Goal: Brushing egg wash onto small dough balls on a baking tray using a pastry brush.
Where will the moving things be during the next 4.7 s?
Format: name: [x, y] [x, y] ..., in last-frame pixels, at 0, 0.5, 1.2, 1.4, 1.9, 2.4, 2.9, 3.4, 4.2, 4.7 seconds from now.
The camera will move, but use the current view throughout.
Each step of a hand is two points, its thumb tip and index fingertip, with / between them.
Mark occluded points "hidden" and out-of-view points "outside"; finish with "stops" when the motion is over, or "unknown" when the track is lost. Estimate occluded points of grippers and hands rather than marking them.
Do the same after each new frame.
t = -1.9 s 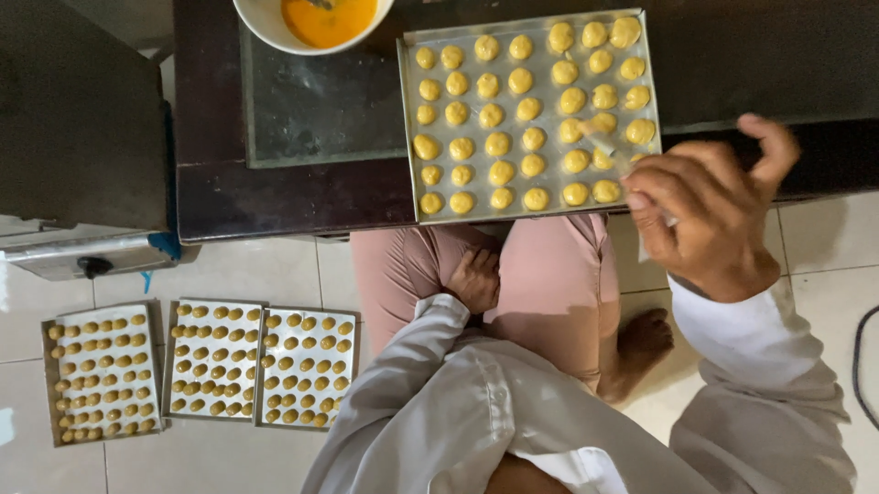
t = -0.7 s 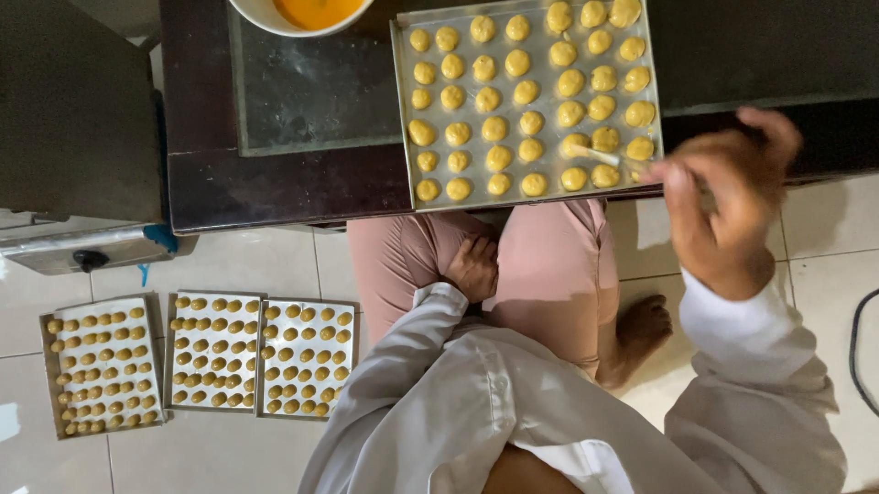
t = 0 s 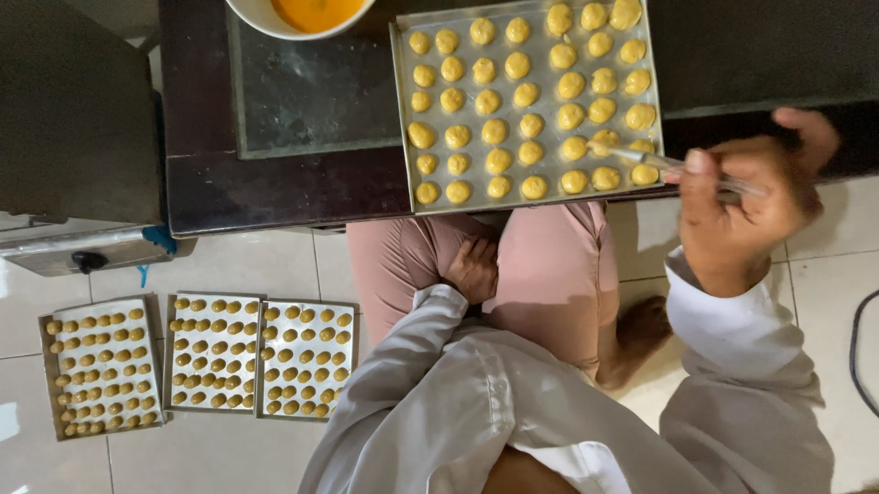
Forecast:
small pastry brush with clear handle: [676, 167] [661, 194] [626, 218] [651, 222] [676, 211] [690, 184] [703, 139] [657, 5] outside outside
right hand: [708, 147]/[707, 180] [693, 170]/[684, 209] [632, 229]/[638, 229] [679, 241]/[672, 228] [706, 223]/[693, 219] [729, 166]/[694, 188] [769, 92]/[735, 124] outside/[666, 6] outside/[693, 10] outside

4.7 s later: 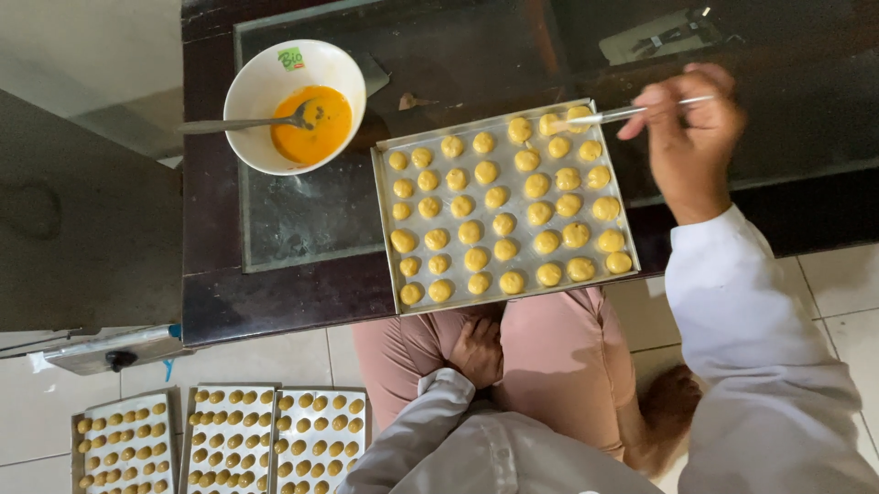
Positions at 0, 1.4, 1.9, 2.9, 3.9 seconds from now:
small pastry brush with clear handle: [629, 113] [625, 149] [616, 155] [626, 115] [596, 165]
right hand: [655, 88]/[640, 112] [665, 142]/[645, 162] [651, 143]/[637, 169] [664, 63]/[645, 100] [617, 162]/[618, 178]

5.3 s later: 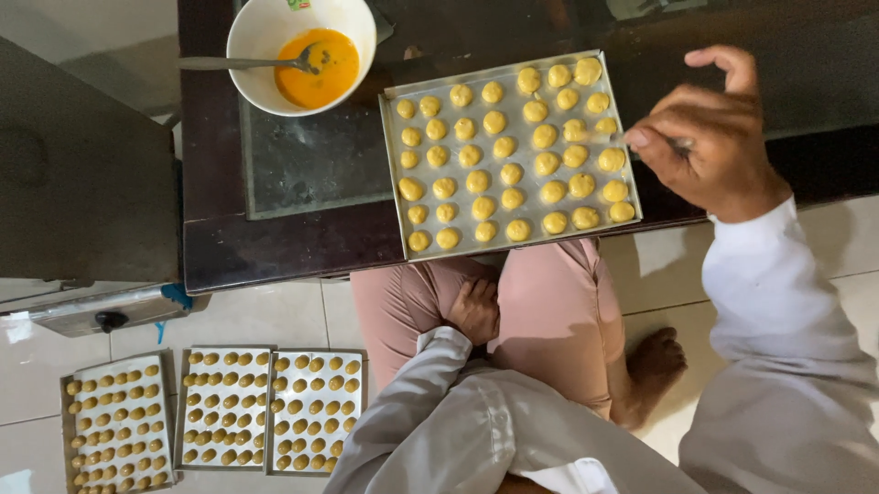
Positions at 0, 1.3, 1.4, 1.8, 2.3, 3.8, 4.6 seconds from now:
small pastry brush with clear handle: [625, 139] [604, 79] [633, 77] [622, 111] [623, 130] [643, 150] [640, 149]
right hand: [632, 129]/[648, 147] [599, 21]/[647, 82] [648, 11]/[676, 73] [620, 79]/[661, 112] [612, 111]/[644, 127] [643, 155]/[651, 149] [654, 125]/[657, 155]

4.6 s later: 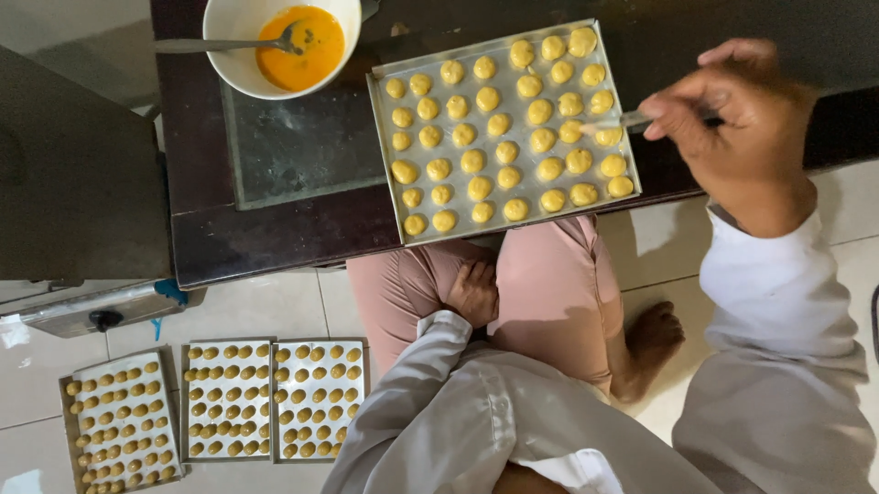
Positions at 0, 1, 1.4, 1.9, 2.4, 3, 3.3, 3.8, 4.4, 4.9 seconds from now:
small pastry brush with clear handle: [640, 118] [628, 179] [640, 170] [613, 168] [617, 159] [621, 114] [625, 161] [621, 192] [652, 179] [657, 191]
right hand: [654, 92]/[658, 123] [612, 175]/[644, 185] [616, 138]/[670, 171] [608, 139]/[629, 162] [616, 138]/[642, 155] [631, 69]/[648, 102] [613, 144]/[647, 165] [615, 186]/[630, 190] [663, 166]/[662, 175] [665, 175]/[681, 183]

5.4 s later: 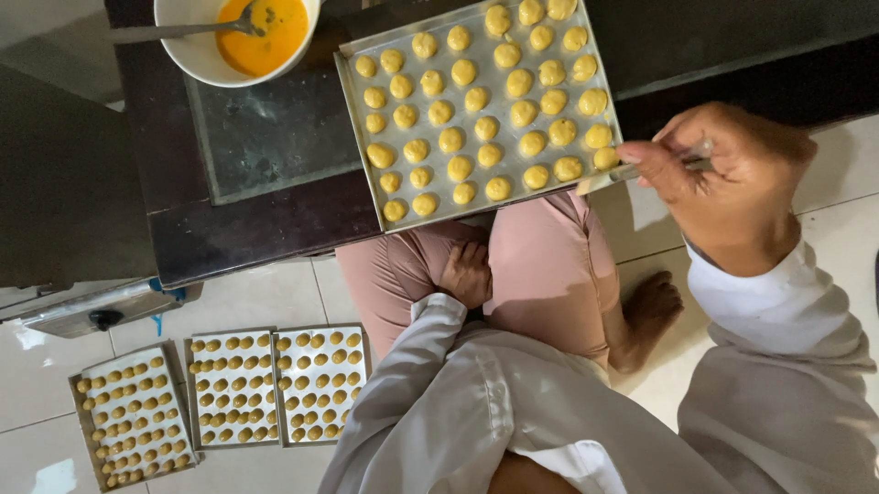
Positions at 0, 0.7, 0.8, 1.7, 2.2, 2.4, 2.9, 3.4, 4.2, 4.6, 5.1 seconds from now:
small pastry brush with clear handle: [639, 167] [617, 146] [632, 133] outside outside outside outside outside outside [631, 7] [659, 14]
right hand: [618, 144]/[674, 157] [597, 113]/[646, 138] [636, 104]/[659, 124] outside outside outside outside outside outside outside/[665, 4] outside/[681, 18]

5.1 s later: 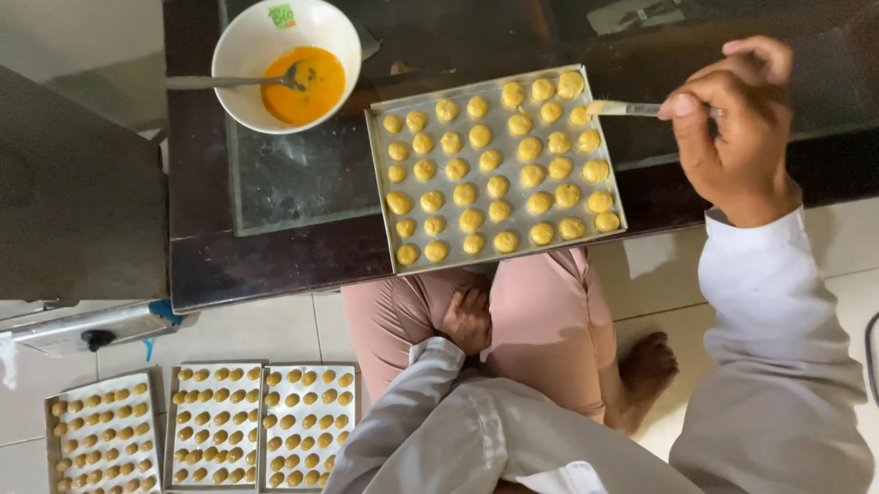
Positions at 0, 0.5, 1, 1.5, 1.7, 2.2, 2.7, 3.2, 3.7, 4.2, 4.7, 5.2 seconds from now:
small pastry brush with clear handle: [655, 110] [644, 104] [626, 96] [620, 114] [602, 105] [628, 162] [637, 125] [342, 52] [347, 33] [518, 32] [673, 138] [652, 144]
right hand: [684, 94]/[673, 114] [657, 85]/[668, 104] [634, 63]/[651, 87] [618, 91]/[637, 112] [607, 89]/[624, 106] [655, 161]/[648, 176] [674, 103]/[661, 127] [323, 31]/[342, 45] outside/[360, 16] outside/[543, 36] [698, 132]/[694, 138] [672, 135]/[673, 144]

